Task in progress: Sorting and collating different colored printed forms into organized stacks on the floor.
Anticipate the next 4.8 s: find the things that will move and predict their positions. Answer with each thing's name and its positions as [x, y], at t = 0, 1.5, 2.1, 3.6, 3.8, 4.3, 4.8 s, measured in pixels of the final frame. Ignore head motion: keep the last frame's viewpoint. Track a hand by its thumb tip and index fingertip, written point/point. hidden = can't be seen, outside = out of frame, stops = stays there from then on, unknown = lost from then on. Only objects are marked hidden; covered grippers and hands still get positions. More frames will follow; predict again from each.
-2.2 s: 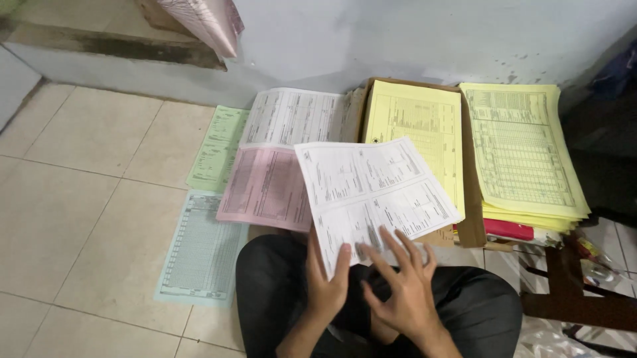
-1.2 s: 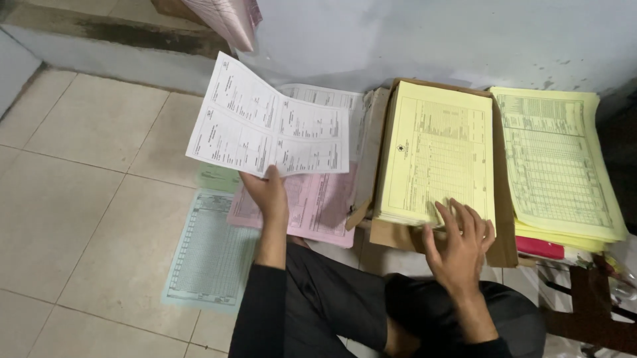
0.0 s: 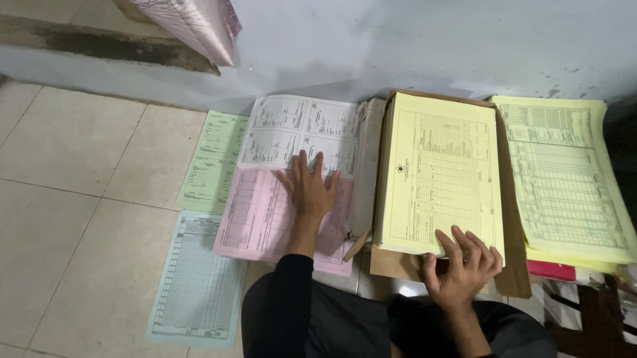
yellow form with round emblem: [442, 174] [487, 237] [577, 203] [570, 186] stops
white form with TOP logo: hidden [449, 166] [451, 193] [365, 245] [336, 232] [288, 146] [305, 135]
left hand: [338, 172]/[319, 154] [451, 310]/[444, 282] [398, 255]/[404, 248] [346, 356]/[324, 264] [330, 282]/[321, 262] [280, 190]/[254, 174] [301, 165]/[257, 145]
right hand: [430, 251]/[441, 232] [554, 303]/[549, 292] [625, 277]/[621, 260] [347, 319]/[335, 284] [325, 323]/[302, 283] [448, 257]/[454, 235] [445, 258]/[450, 237]

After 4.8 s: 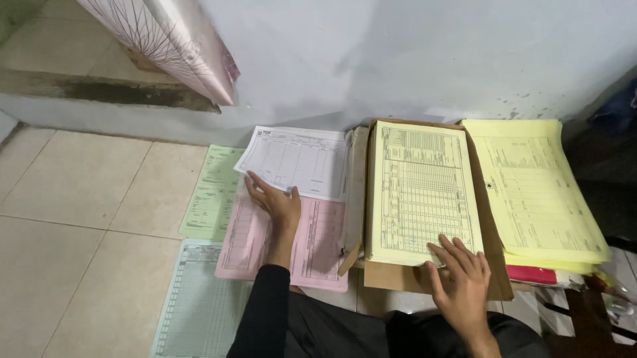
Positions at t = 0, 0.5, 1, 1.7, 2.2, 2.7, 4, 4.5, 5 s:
white form with TOP logo: [294, 162] [295, 162] [310, 166] stops
pale yellow form with dense grid: [423, 192] [423, 192] [415, 192] [451, 214] [438, 209] [441, 210] [567, 215] [545, 186] [566, 199]
bright yellow form with logo: hidden hidden hidden hidden hidden hidden [414, 233] [421, 232] [436, 236]
left hand: [292, 190]/[250, 174] [323, 199]/[311, 183] [330, 205]/[327, 186] [428, 286]/[435, 283] [412, 276]/[416, 271] [432, 265]/[405, 231] [373, 296]/[364, 282] [386, 301]/[375, 278] [404, 305]/[386, 275]
right hand: [428, 268]/[431, 247] [425, 270]/[428, 249] [442, 276]/[442, 253] [501, 286]/[497, 274] [473, 288]/[477, 269] [477, 281]/[473, 269] [597, 281]/[597, 275] [576, 249]/[575, 242] [503, 336]/[506, 297]

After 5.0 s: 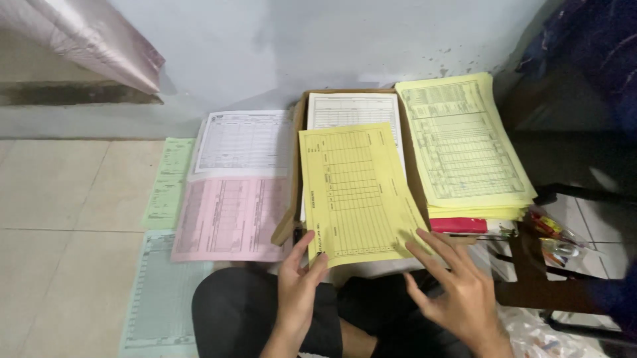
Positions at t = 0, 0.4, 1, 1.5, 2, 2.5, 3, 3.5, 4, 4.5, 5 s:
bright yellow form with logo: [358, 194] [393, 207] [471, 164] [457, 137] [468, 139] stops
white form with two tables: [353, 112] [353, 112] [356, 160] [350, 169] [333, 212] [267, 238] [233, 184] [231, 153] [239, 147] [243, 144] [245, 144]
left hand: [325, 259]/[315, 236] [350, 264]/[333, 228] [325, 236]/[331, 214] [322, 234]/[331, 223] [287, 234]/[295, 233] [265, 263]/[229, 241] [209, 216]/[174, 213] [221, 182]/[200, 175] [265, 171]/[251, 164] [284, 177]/[271, 163] [284, 177]/[273, 163]
right hand: [412, 276]/[409, 240] [453, 245]/[447, 241] [531, 216]/[528, 213] [501, 199]/[494, 184] [401, 261]/[383, 219] [324, 251]/[302, 233] [315, 244]/[314, 217] [365, 212]/[368, 199] [366, 213]/[368, 200] [362, 213]/[365, 200] [360, 213]/[364, 201]

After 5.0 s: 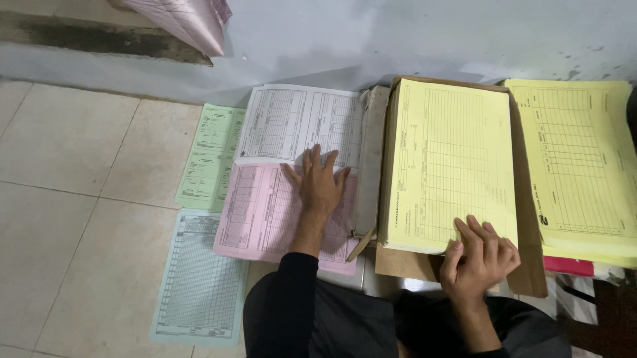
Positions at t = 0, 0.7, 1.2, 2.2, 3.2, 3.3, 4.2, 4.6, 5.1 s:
yellow lined form: [451, 166] [454, 173] [496, 206] [586, 162] [589, 167] stops
white faintly printed form: hidden hidden [441, 108] [467, 163] [383, 266] [376, 254] [308, 155] [305, 144] [296, 136]
left hand: [346, 171]/[334, 153] [351, 170]/[342, 155] [361, 176]/[359, 157] [424, 223]/[427, 206] [406, 351]/[373, 289] [397, 315]/[375, 276] [302, 176]/[267, 149] [293, 162]/[243, 150] [300, 160]/[248, 145]
right hand: [457, 238]/[460, 222] [475, 272]/[465, 246] [581, 273]/[567, 273] outside/[634, 228] [408, 304]/[417, 284] [377, 299]/[380, 282] [445, 253]/[461, 230] [444, 255]/[457, 230] [441, 257]/[454, 232]

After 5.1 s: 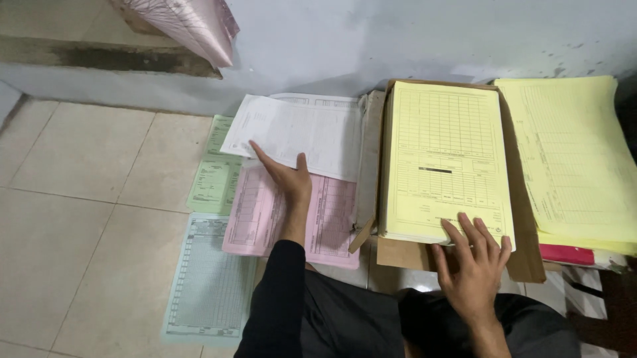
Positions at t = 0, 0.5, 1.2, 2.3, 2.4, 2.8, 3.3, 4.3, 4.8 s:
white faintly printed form: [297, 136] [305, 130] stops
yellow form with black bar: [448, 162] [448, 162] [457, 175] [568, 155] [566, 151] [571, 153] stops
white faintly printed form: hidden hidden [457, 154] [457, 154] [457, 154] [457, 154] [457, 154] [449, 164] [446, 171]
left hand: [301, 160]/[252, 145] [332, 161]/[314, 151] [339, 163]/[328, 147] [343, 163]/[340, 146] [346, 164]/[348, 144] [398, 210]/[414, 177] [400, 215]/[409, 195] [405, 206]/[406, 204] [376, 160]/[396, 160]
right hand: [435, 248]/[446, 223] [438, 251]/[447, 225] [497, 251]/[486, 241] [620, 224]/[617, 217] [613, 220]/[610, 212] [615, 231]/[621, 209] [544, 240]/[549, 225] [497, 270]/[490, 233] [500, 255]/[501, 241]

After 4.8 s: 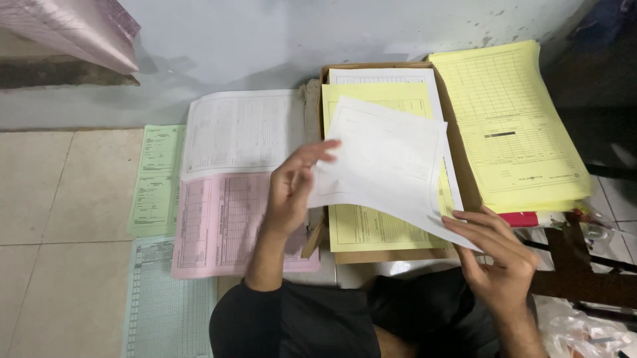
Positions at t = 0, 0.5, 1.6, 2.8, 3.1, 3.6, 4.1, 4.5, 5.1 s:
white faintly printed form: [386, 167] [316, 162] [230, 133] [243, 132] stops
yellow form with round emblem: [378, 224] [378, 224] [378, 224] [401, 168] [442, 185] [545, 162] [509, 127] stops
white table form with black logo: [383, 77] [383, 77] [383, 77] [383, 77] [383, 77] [383, 77] [383, 77] [393, 149] [395, 201]
left hand: [308, 169]/[332, 164] [330, 262]/[289, 184] [234, 163]/[207, 154] [280, 167]/[258, 151] [282, 169]/[266, 152] [283, 168]/[270, 148] [294, 166]/[285, 145] [353, 220]/[367, 187] [347, 232]/[352, 221]
right hand: [451, 240]/[450, 227] [366, 222]/[370, 219] [393, 240]/[403, 213] [444, 242]/[436, 226] [505, 234]/[500, 233] [591, 226]/[589, 221] [553, 199]/[537, 175] [504, 234]/[505, 216] [446, 256]/[460, 221]

